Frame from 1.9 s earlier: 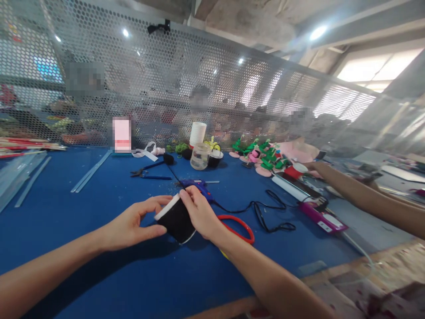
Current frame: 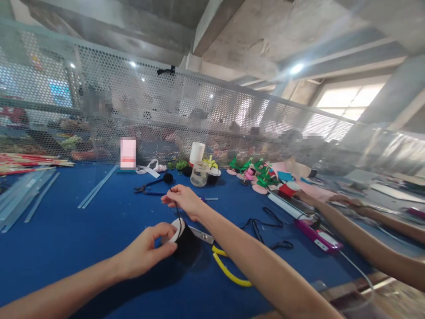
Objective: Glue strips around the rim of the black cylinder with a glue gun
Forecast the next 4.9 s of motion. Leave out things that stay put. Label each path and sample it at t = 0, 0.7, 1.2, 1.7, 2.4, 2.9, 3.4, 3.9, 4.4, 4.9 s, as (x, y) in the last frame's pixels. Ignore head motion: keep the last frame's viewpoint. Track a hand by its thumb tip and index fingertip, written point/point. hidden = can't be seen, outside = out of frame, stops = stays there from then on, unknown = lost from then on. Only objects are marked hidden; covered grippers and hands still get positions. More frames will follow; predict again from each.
black cylinder with white rim: (185, 243) (180, 253) (179, 244) (172, 236) (171, 225) stops
blue hot glue gun: (198, 204) (198, 204) (197, 205) (202, 191) (203, 218) (200, 231) (200, 234) (204, 226) stops
left hand: (178, 243)/(171, 250) (175, 261)/(163, 261) (174, 246)/(162, 248) (167, 235)/(157, 239) (164, 223)/(156, 234) (164, 222)/(158, 230) (164, 222)/(158, 230) (164, 224)/(165, 227) (163, 224)/(157, 231) (163, 224)/(158, 231)
right hand: (166, 193)/(166, 194) (160, 172)/(161, 170) (198, 202)/(198, 206) (205, 200)/(203, 193) (190, 221)/(194, 227) (190, 228)/(192, 233) (193, 232)/(195, 236) (194, 225)/(197, 232) (192, 225)/(194, 231) (192, 228)/(195, 234)

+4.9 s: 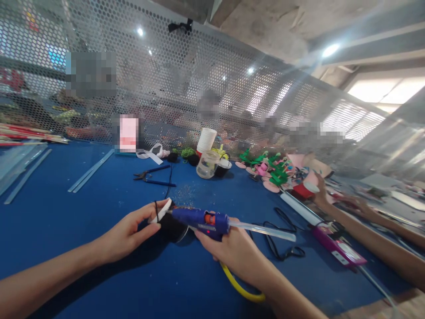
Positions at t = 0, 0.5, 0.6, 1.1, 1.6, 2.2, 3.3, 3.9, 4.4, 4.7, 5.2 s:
black cylinder with white rim: (173, 222) (173, 222) (173, 222) (172, 223) (172, 223) (173, 221) (172, 222) (172, 222) (172, 228) (171, 229) (171, 231)
blue hot glue gun: (206, 221) (209, 216) (209, 215) (206, 222) (204, 225) (208, 210) (206, 213) (216, 196) (208, 195) (202, 201) (211, 204)
left hand: (161, 222)/(154, 230) (161, 223)/(155, 230) (161, 223)/(155, 231) (162, 223)/(157, 231) (162, 223)/(155, 232) (159, 225)/(153, 231) (159, 224)/(156, 229) (160, 223)/(152, 229) (159, 230)/(150, 237) (159, 232)/(154, 241) (159, 233)/(154, 239)
right hand: (196, 230)/(199, 237) (199, 224)/(203, 236) (199, 224)/(204, 235) (197, 231)/(200, 240) (196, 235)/(203, 244) (200, 220)/(200, 223) (198, 221)/(203, 230) (207, 205)/(211, 212) (206, 195)/(212, 205) (199, 192)/(199, 199) (163, 197)/(166, 208)

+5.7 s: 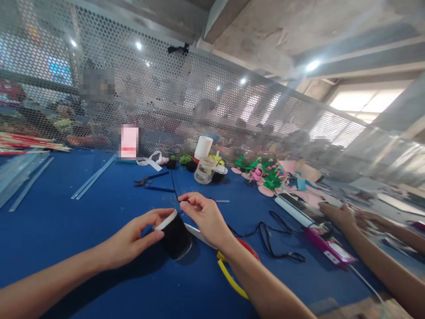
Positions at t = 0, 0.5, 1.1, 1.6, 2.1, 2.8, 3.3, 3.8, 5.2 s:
black cylinder with white rim: (175, 235) (180, 239) (177, 237) (172, 241) (172, 242) (172, 242) (172, 230) (170, 229) (168, 224)
blue hot glue gun: (210, 206) (210, 206) (210, 206) (210, 206) (210, 206) (210, 206) (210, 206) (210, 206) (202, 217)
left hand: (165, 232)/(163, 237) (165, 234)/(160, 243) (163, 227)/(163, 234) (172, 235)/(167, 231) (169, 233)/(162, 239) (170, 229)/(164, 237) (165, 224)/(158, 231) (162, 224)/(156, 231) (164, 217)/(155, 226)
right hand: (181, 202)/(188, 212) (181, 204)/(182, 209) (183, 205)/(187, 210) (175, 215)/(180, 222) (179, 215)/(183, 224) (175, 220)/(176, 224) unknown

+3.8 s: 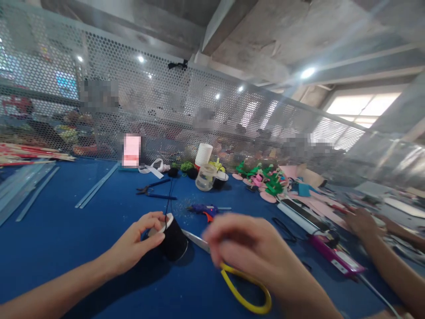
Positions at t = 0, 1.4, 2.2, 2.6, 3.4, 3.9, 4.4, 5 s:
blue hot glue gun: (207, 211) (205, 225) (201, 232) (201, 232) (205, 224) (201, 231) (206, 224) (205, 225)

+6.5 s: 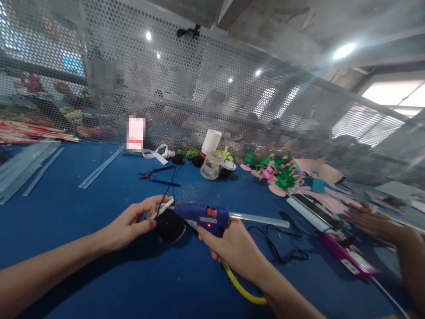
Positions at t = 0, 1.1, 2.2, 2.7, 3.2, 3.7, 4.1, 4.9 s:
black cylinder with white rim: (170, 222) (170, 222) (167, 232) (168, 229) (168, 231) (166, 233) (163, 235) (166, 238)
blue hot glue gun: (207, 216) (209, 205) (209, 201) stops
left hand: (162, 220)/(150, 224) (162, 219)/(151, 223) (155, 236)/(157, 240) (163, 225)/(156, 229) (166, 227)/(151, 230) (165, 230)/(153, 234) (167, 228)/(158, 229) (169, 224)/(163, 228)
right hand: (199, 226)/(202, 237) (202, 215)/(206, 226) (162, 206)/(164, 221) (181, 205)/(185, 211) (179, 206)/(182, 211) (177, 208)/(181, 213) (174, 211)/(179, 215) (173, 216)/(176, 221)

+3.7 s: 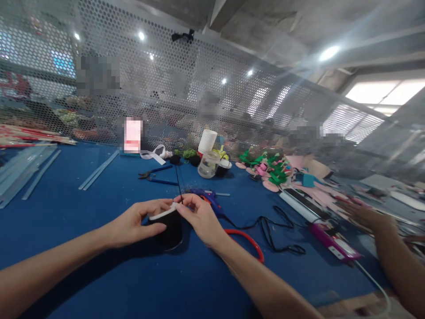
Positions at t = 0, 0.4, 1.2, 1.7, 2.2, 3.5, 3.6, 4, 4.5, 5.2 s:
black cylinder with white rim: (168, 228) (165, 230) (168, 232) (174, 217) (172, 220) (174, 215) stops
blue hot glue gun: (207, 197) (207, 197) (207, 197) (203, 194) (206, 185) (202, 216) (203, 214) (200, 217) (202, 216) (207, 211)
left hand: (167, 225)/(156, 229) (169, 223)/(161, 224) (170, 219)/(165, 224) (166, 213)/(160, 220) (163, 215)/(155, 220) (166, 210)/(158, 216) (165, 210)/(157, 217) (165, 211)/(159, 217) (164, 212)/(158, 218) (162, 214)/(158, 218)
right hand: (177, 205)/(182, 209) (175, 207)/(179, 211) (174, 212)/(177, 217) (208, 194)/(208, 193) (211, 198)/(211, 190) (197, 221)/(204, 228) (197, 221)/(204, 230) (196, 223)/(205, 233) (197, 224)/(206, 234) (199, 219)/(207, 232)

